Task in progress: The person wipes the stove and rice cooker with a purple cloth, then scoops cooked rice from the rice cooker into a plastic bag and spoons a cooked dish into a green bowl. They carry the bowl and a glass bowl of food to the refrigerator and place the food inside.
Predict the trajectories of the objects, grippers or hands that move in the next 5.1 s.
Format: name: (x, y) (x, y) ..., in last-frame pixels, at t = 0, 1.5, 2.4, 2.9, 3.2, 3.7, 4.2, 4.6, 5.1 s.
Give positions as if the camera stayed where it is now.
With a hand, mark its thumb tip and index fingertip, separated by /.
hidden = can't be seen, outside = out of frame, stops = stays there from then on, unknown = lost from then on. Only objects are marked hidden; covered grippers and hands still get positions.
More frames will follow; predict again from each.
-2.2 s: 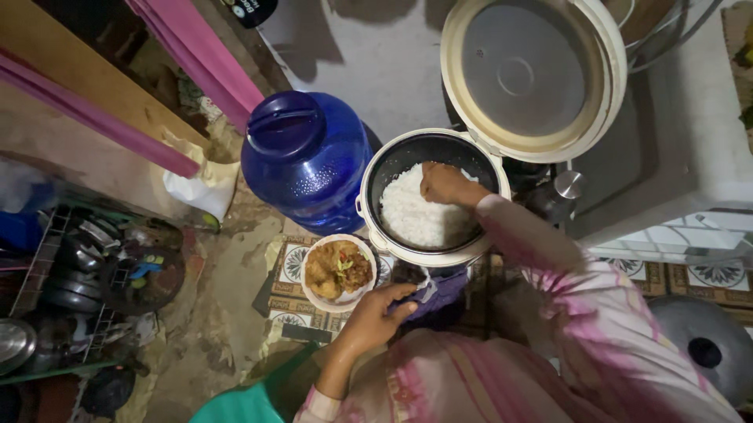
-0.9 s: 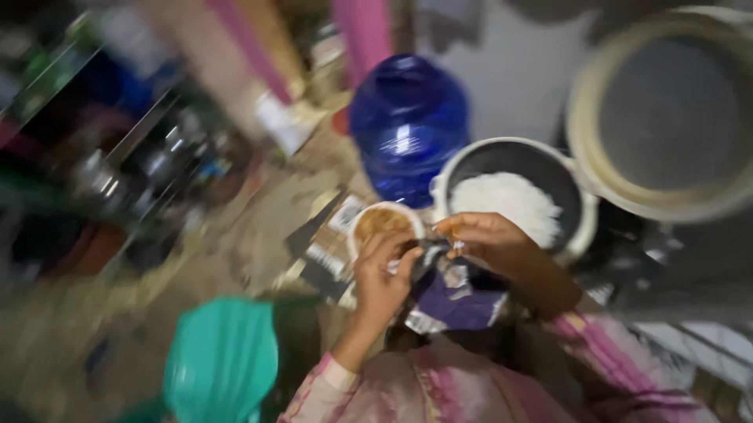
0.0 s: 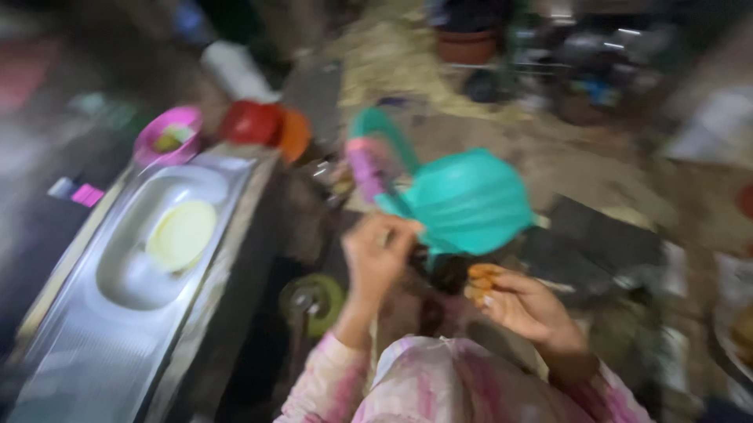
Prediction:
left hand: (407, 229)/(407, 229) (630, 269)/(644, 254) (575, 104)/(557, 64) (544, 63)/(525, 30) (542, 45)/(521, 14) outside outside outside outside
right hand: (498, 276)/(476, 271) outside (661, 120)/(711, 66) (609, 64)/(640, 9) (597, 40)/outside outside outside outside outside

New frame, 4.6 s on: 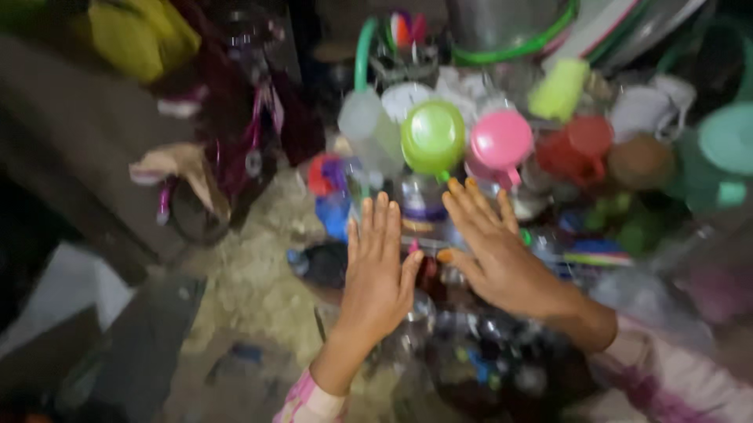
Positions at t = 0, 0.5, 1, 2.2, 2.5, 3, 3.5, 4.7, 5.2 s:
orange rice paddle: (415, 28) (415, 28) (409, 43) (177, 124) outside outside outside hidden hidden
left hand: (416, 251)/(392, 201) (360, 154)/(348, 124) (347, 128)/(329, 100) (229, 191)/(166, 194) outside outside unknown
right hand: (447, 255)/(450, 197) (424, 61)/(425, 57) (403, 28)/(404, 29) (162, 106)/(126, 94) (154, 418)/outside outside outside unknown

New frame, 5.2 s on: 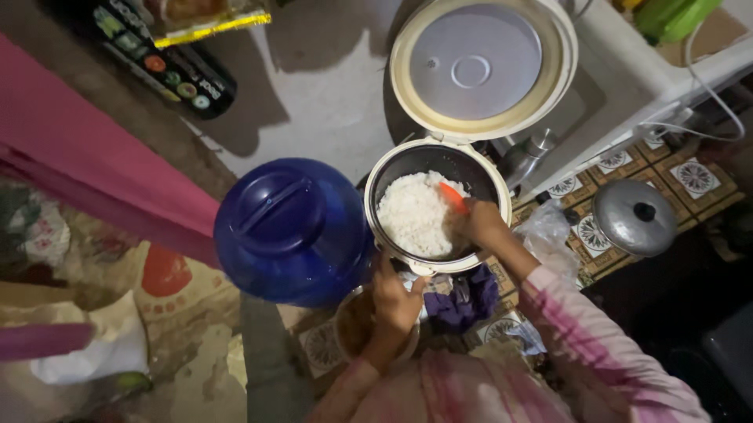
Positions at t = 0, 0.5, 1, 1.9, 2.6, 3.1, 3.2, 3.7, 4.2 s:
orange rice paddle: (455, 200) (461, 200) (442, 225) (427, 205) (448, 193) (433, 199) (438, 203) (440, 222) (435, 177)
left hand: (425, 278)/(385, 247) (428, 276)/(388, 244) (428, 265)/(393, 237) (428, 262)/(391, 235) (429, 264)/(398, 240) stops
right hand: (451, 225)/(462, 207) (493, 207)/(466, 191) (457, 221)/(450, 218) (440, 211)/(432, 199) (468, 197)/(449, 185) (448, 202)/(445, 199) (457, 207)/(454, 201) (455, 229)/(451, 221) (446, 190)/(452, 186)

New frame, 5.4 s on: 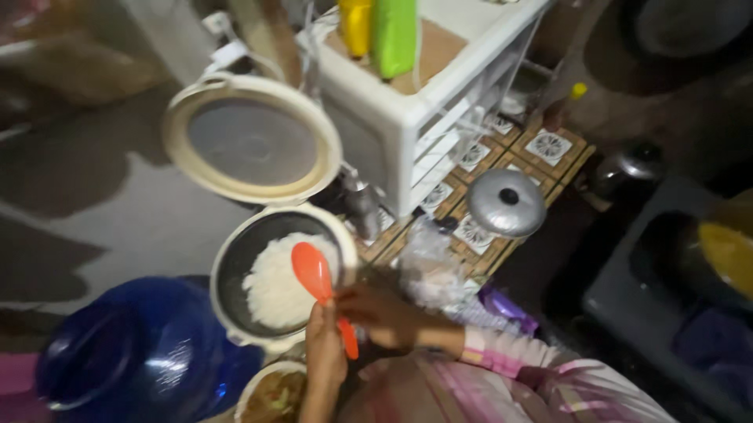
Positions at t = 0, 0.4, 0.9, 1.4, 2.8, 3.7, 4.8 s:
orange rice paddle: (320, 288) (344, 279) (335, 282) (340, 269) (219, 343) (234, 324) (311, 305)
green bowl of dark meat: hidden hidden hidden (455, 133) (290, 259) (301, 267) (293, 274)
left hand: (329, 302)/(341, 293) (356, 289)/(365, 283) (351, 294)/(358, 288) (355, 281)/(360, 276) (251, 360)/(259, 354) (262, 342)/(268, 336) (337, 324)/(334, 309)
right hand: (351, 318)/(340, 313) (441, 148)/(437, 136) (451, 93)/(466, 89) (449, 140)/(449, 136) (336, 222)/(318, 219) (324, 222)/(322, 216) (343, 328)/(330, 314)

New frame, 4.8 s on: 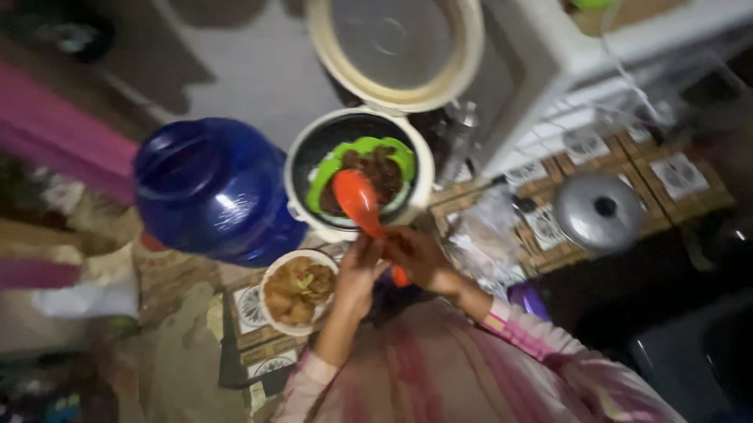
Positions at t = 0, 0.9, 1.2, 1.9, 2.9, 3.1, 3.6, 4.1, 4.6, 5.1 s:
orange rice paddle: (365, 215) (356, 229) (303, 245) (318, 226) (347, 109) (313, 126) (286, 202) (287, 211) (316, 137) (331, 134)
clear plastic bag of food: (486, 237) (486, 237) (486, 234) (478, 249) (450, 155) (483, 209) (466, 234) (467, 233) (465, 249) (465, 249)
left hand: (379, 243)/(381, 230) (381, 251)/(388, 242) (333, 257)/(338, 250) (346, 239)/(347, 234) (351, 130)/(343, 118) (324, 154)/(316, 134) (308, 224)/(310, 209) (311, 234)/(317, 223) (316, 174)/(316, 164) (329, 167)/(324, 161)
right hand: (386, 249)/(379, 231) (421, 258)/(418, 251) (467, 232)/(498, 204) (473, 240)/(493, 219) (462, 168)/(466, 129) (484, 210)/(483, 182) (441, 257)/(450, 242) (448, 260)/(454, 237) (406, 143)/(403, 133) (388, 139)/(387, 139)

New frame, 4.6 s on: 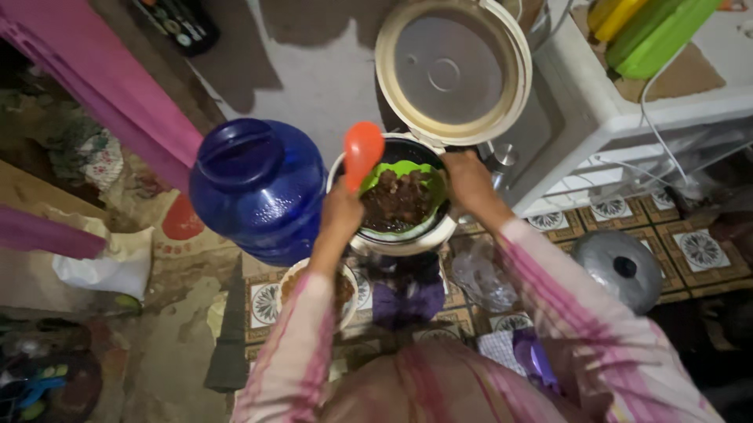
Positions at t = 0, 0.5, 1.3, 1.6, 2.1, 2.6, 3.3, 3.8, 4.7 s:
orange rice paddle: (360, 155) (372, 155) (387, 135) (420, 145) (727, 228) (715, 133) outside (557, 202) (339, 194)
green bowl of dark meat: (400, 200) (402, 201) (498, 249) (591, 248) (594, 203) (605, 221) (624, 172) hidden hidden
clear plastic bag of food: (482, 273) (482, 273) (482, 273) (482, 273) hidden hidden hidden (504, 274) (440, 173)
left hand: (353, 188)/(354, 179) (365, 185)/(360, 179) (387, 170)/(391, 163) (417, 180)/(422, 177) (657, 245)/(674, 228) (702, 158)/(712, 145) (707, 216)/(724, 201) (513, 238)/(536, 215) (351, 222)/(353, 215)
right hand: (442, 174)/(441, 164) (424, 168)/(422, 168) (555, 238)/(552, 238) (652, 266)/(652, 265) (642, 252)/(647, 251) (635, 253)/(635, 253) (610, 190)/(626, 185) (519, 251)/(530, 226) (451, 162)/(449, 166)

